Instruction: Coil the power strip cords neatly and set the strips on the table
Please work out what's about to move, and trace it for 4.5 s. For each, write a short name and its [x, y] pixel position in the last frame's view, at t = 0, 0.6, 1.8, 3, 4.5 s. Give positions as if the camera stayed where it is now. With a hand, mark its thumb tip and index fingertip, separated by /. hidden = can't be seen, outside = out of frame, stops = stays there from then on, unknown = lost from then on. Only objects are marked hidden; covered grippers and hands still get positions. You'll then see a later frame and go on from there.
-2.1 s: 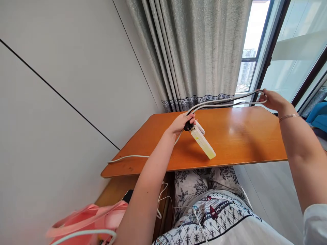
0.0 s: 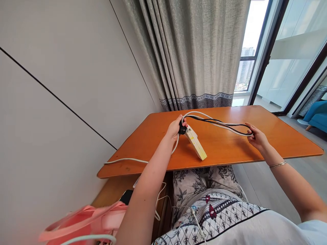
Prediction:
yellow and cream power strip with black cord: [196, 144] [204, 147] [210, 151] [210, 156] [207, 161]
small white power strip with white cord: [194, 133] hidden hidden hidden [213, 142]
left hand: [183, 112]/[185, 120] [197, 115]/[199, 123] [202, 124]/[200, 125] [209, 129]/[210, 127] [211, 120]/[208, 122]
right hand: [248, 126]/[246, 126] [218, 140]/[217, 146] [207, 127]/[204, 124] [211, 122]/[216, 117] [209, 120]/[205, 120]

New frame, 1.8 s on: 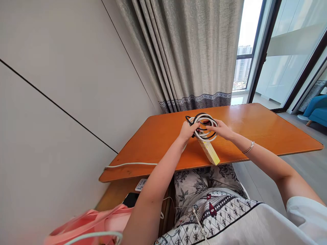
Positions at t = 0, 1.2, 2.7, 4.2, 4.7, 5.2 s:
yellow and cream power strip with black cord: [209, 150] [210, 155] [207, 160] [211, 159] [193, 134] [189, 131]
small white power strip with white cord: hidden hidden [211, 141] hidden [208, 126] [200, 129]
left hand: [200, 123]/[198, 124] [208, 128]/[209, 127] [208, 119]/[206, 122] unknown
right hand: [205, 127]/[203, 123] [209, 121]/[214, 116] [207, 119]/[203, 119] [195, 118]/[189, 120] [209, 90]/[205, 90] [207, 105]/[206, 102]

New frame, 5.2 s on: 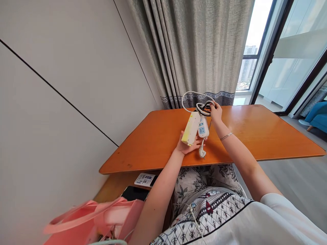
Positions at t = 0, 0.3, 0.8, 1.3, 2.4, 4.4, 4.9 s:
yellow and cream power strip with black cord: [191, 129] [195, 130] [169, 130] hidden [145, 133] stops
small white power strip with white cord: [203, 127] [200, 130] [173, 131] hidden [151, 134] stops
left hand: [185, 130]/[201, 130] [193, 132]/[199, 131] [169, 129]/[171, 131] unknown
right hand: [210, 103]/[210, 101] [208, 113]/[207, 112] [199, 127]/[199, 126] [202, 132]/[203, 131] [212, 133]/[211, 132] unknown

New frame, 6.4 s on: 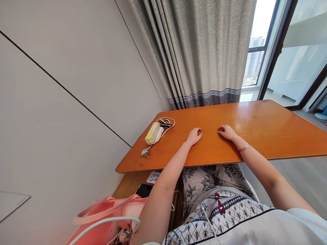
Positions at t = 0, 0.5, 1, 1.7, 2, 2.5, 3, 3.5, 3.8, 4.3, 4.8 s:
yellow and cream power strip with black cord: [152, 133] [152, 133] [161, 131] [172, 127] [198, 128] [201, 129] [190, 133] [193, 133] [191, 133] [183, 135] [175, 134]
small white power strip with white cord: [159, 134] hidden hidden [174, 134] [201, 134] [203, 135] [190, 138] [195, 137] [194, 138] [196, 136] [199, 133]
left hand: [201, 133]/[201, 130] [165, 129]/[162, 122] unknown
right hand: [218, 131]/[218, 130] [218, 132]/[218, 131] [219, 132]/[218, 131] [218, 132]/[217, 130] [215, 131]/[216, 118] [215, 127]/[213, 119] [218, 124]/[220, 122] [225, 117]/[226, 119] [231, 113]/[230, 116] [255, 110]/[251, 112] [251, 113]/[248, 116]

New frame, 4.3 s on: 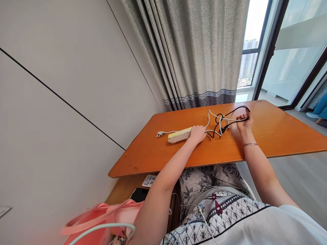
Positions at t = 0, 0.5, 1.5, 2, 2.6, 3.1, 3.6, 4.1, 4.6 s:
yellow and cream power strip with black cord: [179, 136] [170, 135] [182, 123] [180, 123] [181, 124] [182, 125] [182, 126] [183, 127] [174, 124]
left hand: [206, 132]/[205, 131] [189, 117]/[190, 117] [159, 101]/[157, 107] [154, 102]/[154, 108] [158, 102]/[156, 108] [161, 102]/[159, 109] [162, 105]/[159, 110] [164, 104]/[162, 110] [142, 109]/[143, 113]
right hand: [250, 110]/[246, 112] [246, 113]/[243, 116] [265, 106]/[260, 111] [266, 102]/[261, 107] [230, 129]/[230, 132] [226, 120]/[226, 121] [207, 138]/[207, 120] [209, 127]/[205, 125] [249, 105]/[259, 102]

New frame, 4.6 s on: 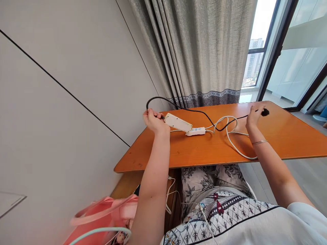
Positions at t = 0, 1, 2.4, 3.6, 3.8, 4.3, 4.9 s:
yellow and cream power strip with black cord: [178, 123] [198, 139] [203, 144] [204, 155] [200, 154] [202, 145] [202, 146]
left hand: [147, 107]/[148, 112] [191, 102]/[190, 108] [201, 115]/[205, 112] [188, 109]/[188, 124] [173, 105]/[178, 120] [186, 109]/[190, 123] [191, 115]/[196, 125]
right hand: [253, 106]/[264, 103] [209, 124]/[206, 114] [201, 134]/[203, 132] [215, 107]/[207, 111] [212, 123]/[208, 120] [210, 129]/[211, 129] [205, 136]/[206, 131]

